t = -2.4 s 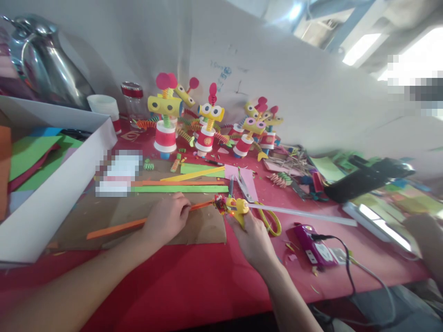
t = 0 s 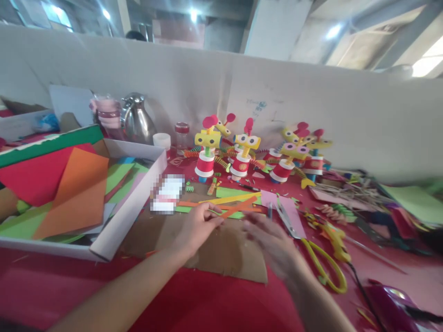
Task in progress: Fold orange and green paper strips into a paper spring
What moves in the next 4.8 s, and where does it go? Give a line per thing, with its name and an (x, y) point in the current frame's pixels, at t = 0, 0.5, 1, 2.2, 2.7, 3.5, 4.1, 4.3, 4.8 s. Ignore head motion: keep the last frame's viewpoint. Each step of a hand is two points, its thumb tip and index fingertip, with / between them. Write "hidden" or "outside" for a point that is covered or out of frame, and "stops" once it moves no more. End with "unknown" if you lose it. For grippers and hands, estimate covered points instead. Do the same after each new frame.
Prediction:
orange paper strip: (216, 220) (226, 228) (221, 231) (225, 255) (228, 246) (238, 267) (230, 229) (213, 232) (223, 237)
left hand: (222, 219)/(221, 214) (235, 228)/(225, 222) (228, 227)/(222, 221) (241, 238)/(234, 242) (237, 230)/(230, 232) (202, 191)/(201, 194) (207, 215)/(210, 224) (195, 224)/(196, 231) (219, 232)/(223, 239)
right hand: (249, 220)/(247, 215) (231, 221)/(228, 227) (272, 207)/(273, 211) (242, 216)/(239, 228) (255, 212)/(245, 219) (224, 239)/(218, 251) (243, 237)/(236, 242) (243, 230)/(238, 235) (237, 235)/(229, 237)

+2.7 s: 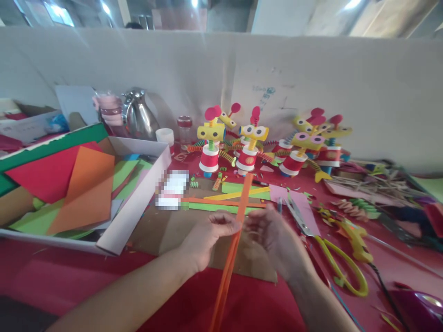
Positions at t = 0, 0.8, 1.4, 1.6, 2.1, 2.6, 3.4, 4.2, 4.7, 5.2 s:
orange paper strip: (235, 244) (246, 266) (237, 226) (220, 229) (230, 233) (232, 233) (192, 233) (225, 232) (227, 235) (196, 229)
left hand: (244, 228)/(237, 230) (207, 187)/(206, 190) (212, 211)/(216, 221) (201, 221)/(202, 227) (226, 229)/(231, 236) (226, 229)/(236, 235) (224, 238)/(230, 239) (215, 233)/(230, 232) (230, 232)/(234, 236) (228, 237)/(229, 240)
right hand: (265, 208)/(254, 216) (231, 236)/(225, 248) (252, 234)/(244, 240) (252, 228)/(246, 232) (245, 232)/(237, 234) (244, 232)/(237, 234) (246, 237)/(241, 233) (248, 234)/(238, 230) (245, 233)/(241, 237) (252, 236)/(243, 234)

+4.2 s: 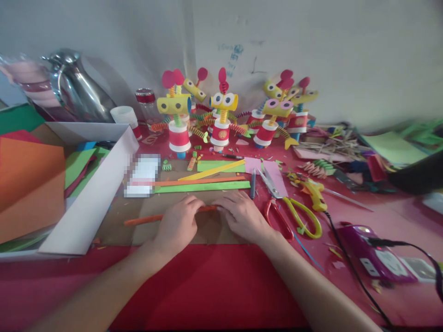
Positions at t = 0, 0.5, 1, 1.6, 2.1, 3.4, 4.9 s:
orange paper strip: (199, 210) (201, 213) (168, 213) (196, 211) (207, 211) (190, 219) hidden
yellow hot glue gun: (313, 192) (313, 192) (313, 192) (313, 192) (313, 192) (313, 192) (329, 180)
left hand: (189, 213)/(205, 209) (204, 209)/(208, 213) (202, 214)/(204, 216) (191, 207)/(205, 206) (196, 215)/(213, 211) (158, 233)/(182, 224) unknown
right hand: (221, 208)/(212, 206) (218, 207)/(216, 211) (225, 208)/(217, 209) (231, 201)/(219, 203) (231, 205)/(224, 203) (219, 224)/(211, 212) (314, 194)/(317, 189)

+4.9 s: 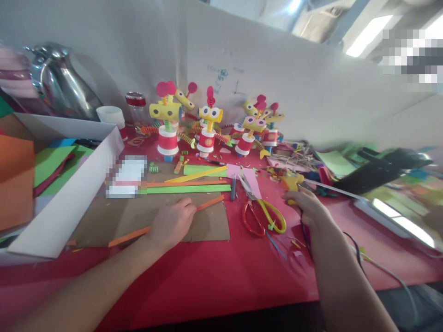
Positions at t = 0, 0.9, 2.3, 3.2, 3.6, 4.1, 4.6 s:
orange paper strip: hidden (189, 211) (193, 210) (191, 210) (187, 208) (182, 222) (178, 220)
yellow hot glue gun: (291, 184) (227, 215) (225, 211) (285, 185) (279, 194) stops
right hand: (281, 196)/(284, 192) (227, 227)/(225, 218) (227, 225)/(227, 213) (280, 190)/(280, 195) (203, 201)/(198, 200) (210, 192)/(212, 198) (245, 174)/(244, 179)

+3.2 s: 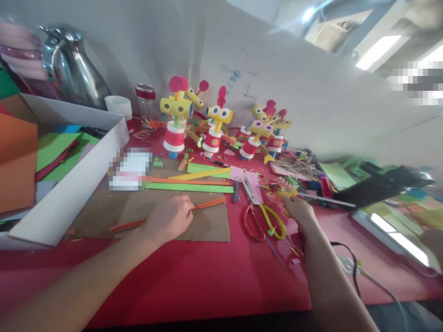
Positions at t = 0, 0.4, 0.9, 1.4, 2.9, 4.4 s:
orange paper strip: (194, 208) (191, 207) (186, 220) (182, 217) (202, 215) (188, 209)
yellow hot glue gun: (289, 192) (286, 201) (286, 201) (286, 201) (286, 201) (294, 193)
left hand: (188, 210)/(193, 215) (196, 202)/(200, 201) (202, 210)/(201, 215) (198, 203)/(196, 207) (204, 244)/(211, 257) (186, 215)/(185, 209)
right hand: (283, 196)/(283, 201) (209, 201)/(203, 199) (216, 192)/(217, 198) (252, 177)/(250, 182) (209, 204)/(206, 212) (284, 202)/(288, 201)

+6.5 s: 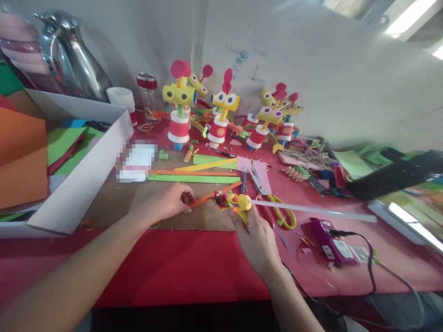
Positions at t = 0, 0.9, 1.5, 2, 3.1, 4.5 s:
orange paper strip: (197, 203) (193, 203) (194, 203) (194, 202) (194, 198) (221, 135)
yellow hot glue gun: (238, 203) (224, 208) (225, 207) (234, 201) (297, 185) (297, 191)
left hand: (192, 210)/(193, 203) (173, 217)/(181, 205) (173, 217)/(181, 205) (174, 217)/(182, 205) (175, 206)/(183, 203) unknown
right hand: (235, 211)/(238, 208) (221, 218)/(224, 215) (226, 215)/(229, 210) (230, 211)/(233, 207) (288, 186)/(290, 186) (229, 201)/(239, 176)

